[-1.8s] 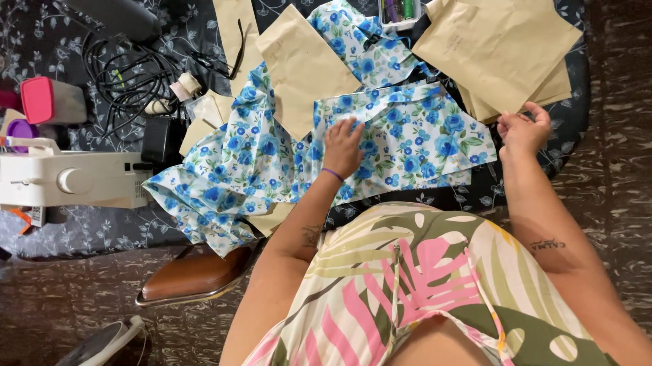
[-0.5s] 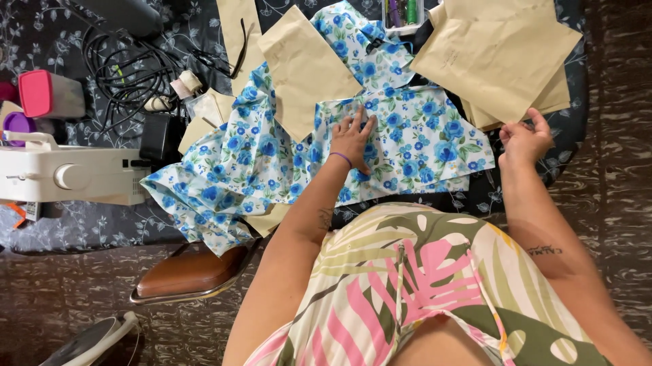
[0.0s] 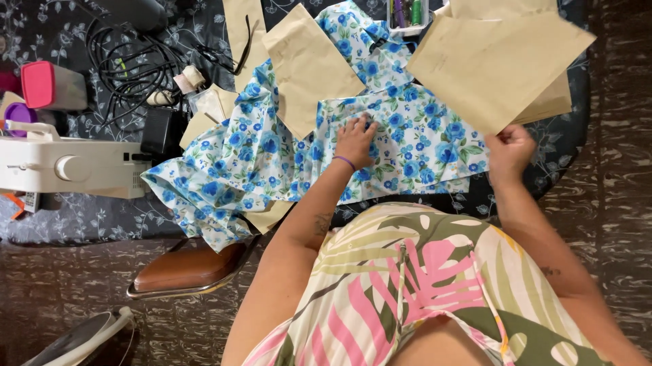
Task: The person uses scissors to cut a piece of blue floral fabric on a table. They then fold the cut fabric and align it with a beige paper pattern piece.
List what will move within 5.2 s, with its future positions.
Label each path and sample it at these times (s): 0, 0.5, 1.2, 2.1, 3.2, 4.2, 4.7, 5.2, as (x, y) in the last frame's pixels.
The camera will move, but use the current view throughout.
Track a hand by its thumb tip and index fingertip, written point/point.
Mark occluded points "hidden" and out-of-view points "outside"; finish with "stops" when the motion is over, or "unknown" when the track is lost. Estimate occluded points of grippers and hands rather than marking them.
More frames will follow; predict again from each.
folded beige pattern paper with white cutouts: (497, 67) (410, 117) (437, 112) (451, 105) (482, 83) (498, 68) stops
left hand: (376, 163)/(377, 122) (396, 131)/(395, 120) (398, 147)/(391, 129) (374, 147)/(369, 134) (388, 175)/(387, 156) (354, 206)/(344, 194) (353, 219)/(339, 192) (353, 219)/(339, 192)
right hand: (486, 138)/(491, 132) (424, 175)/(430, 148) (471, 141)/(478, 151) (508, 135)/(513, 129) (491, 128)/(489, 128) (491, 155)/(482, 139) (438, 211)/(437, 181) (438, 210)/(437, 180)

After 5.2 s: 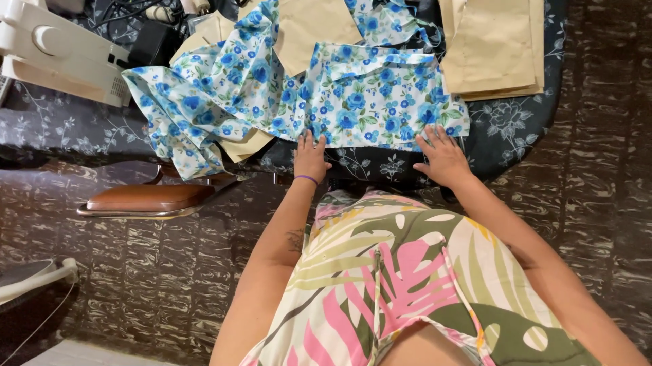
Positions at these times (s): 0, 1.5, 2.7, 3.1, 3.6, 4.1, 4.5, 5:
large crumpled blue floral fabric: (212, 91) (212, 91) (265, 64) (293, 9) (230, 42) (212, 76) stops
long shaped beige paper pattern piece: (202, 43) (202, 43) (202, 43) (216, 91) (213, 86) (226, 139) stops
left hand: (330, 166)/(322, 137) (325, 164)/(318, 139) (268, 115)/(268, 100) (250, 155)/(250, 130) (229, 145)/(230, 140) (186, 114)/(189, 131) (263, 125)/(266, 131) (320, 132)/(306, 119)
right hand: (413, 166)/(417, 137) (412, 168)/(414, 137) (263, 84)/(271, 80) (244, 80)/(253, 62) (226, 93)/(228, 58) (301, 115)/(304, 103) (399, 129)/(406, 127) (453, 130)/(475, 129)

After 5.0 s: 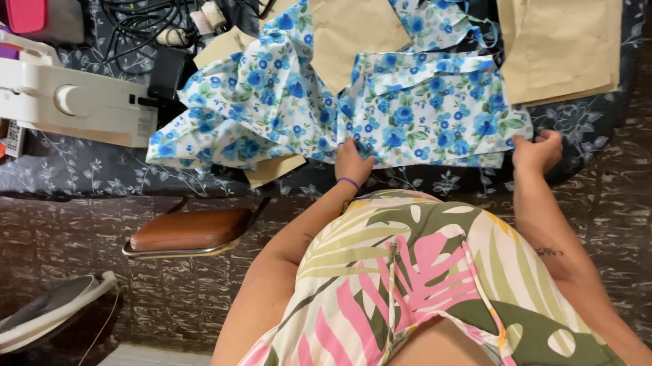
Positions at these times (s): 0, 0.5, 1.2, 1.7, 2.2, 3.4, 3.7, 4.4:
cut blue floral fabric panel: (433, 110) (437, 109) (436, 109) (432, 111) (436, 112) (447, 112) stops
left hand: (373, 155)/(354, 140) (376, 158)/(370, 165) (374, 158)/(369, 166) (367, 162)/(351, 150) (369, 154)/(356, 150) (365, 153)/(352, 149) (368, 158)/(356, 165) (353, 149)/(346, 148)
right hand: (514, 134)/(541, 132) (521, 134)/(521, 137) (514, 133)/(515, 137) (499, 134)/(505, 138) (510, 127)/(515, 129) (549, 112)/(555, 113) (537, 118)/(540, 115) (546, 132)/(552, 130)

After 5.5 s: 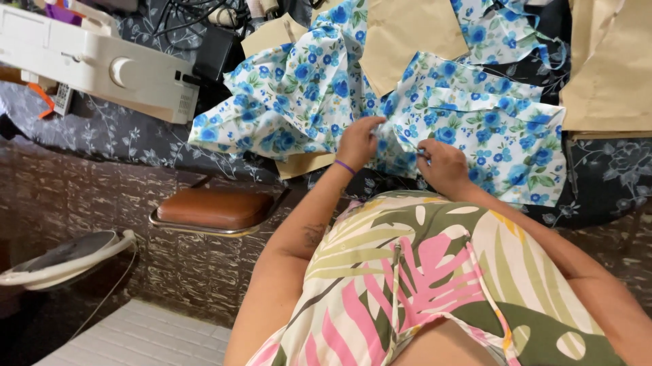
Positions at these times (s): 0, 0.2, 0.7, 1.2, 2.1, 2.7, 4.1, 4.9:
cut blue floral fabric panel: (484, 142) (483, 141) (481, 139) (483, 143) (483, 144) (467, 122) (462, 130) (461, 130)
left hand: (375, 134)/(387, 120) (366, 119)/(377, 118) (376, 131)/(378, 125) (378, 122)/(381, 119) (412, 142)/(398, 122) (393, 113)/(399, 87) (375, 138)/(378, 123) (378, 140)/(382, 128)
right hand: (419, 156)/(420, 148) (425, 149)/(424, 146) (436, 159)/(431, 153) (430, 163)/(426, 157) (421, 169)/(418, 160) (506, 175)/(505, 163) (534, 181)/(548, 172) (515, 184)/(534, 177)

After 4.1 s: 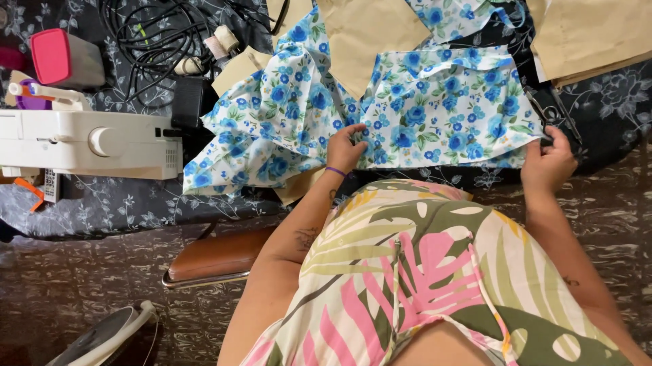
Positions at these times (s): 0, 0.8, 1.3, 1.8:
cut blue floral fabric panel: (448, 110) (448, 110) (452, 111) (435, 120)
left hand: (365, 141)/(365, 126) (369, 142)/(369, 130) (364, 144)/(364, 132) (371, 114)/(381, 100)
right hand: (535, 139)/(545, 126) (518, 148)/(533, 135) (536, 150)/(559, 141) (494, 124)/(502, 110)

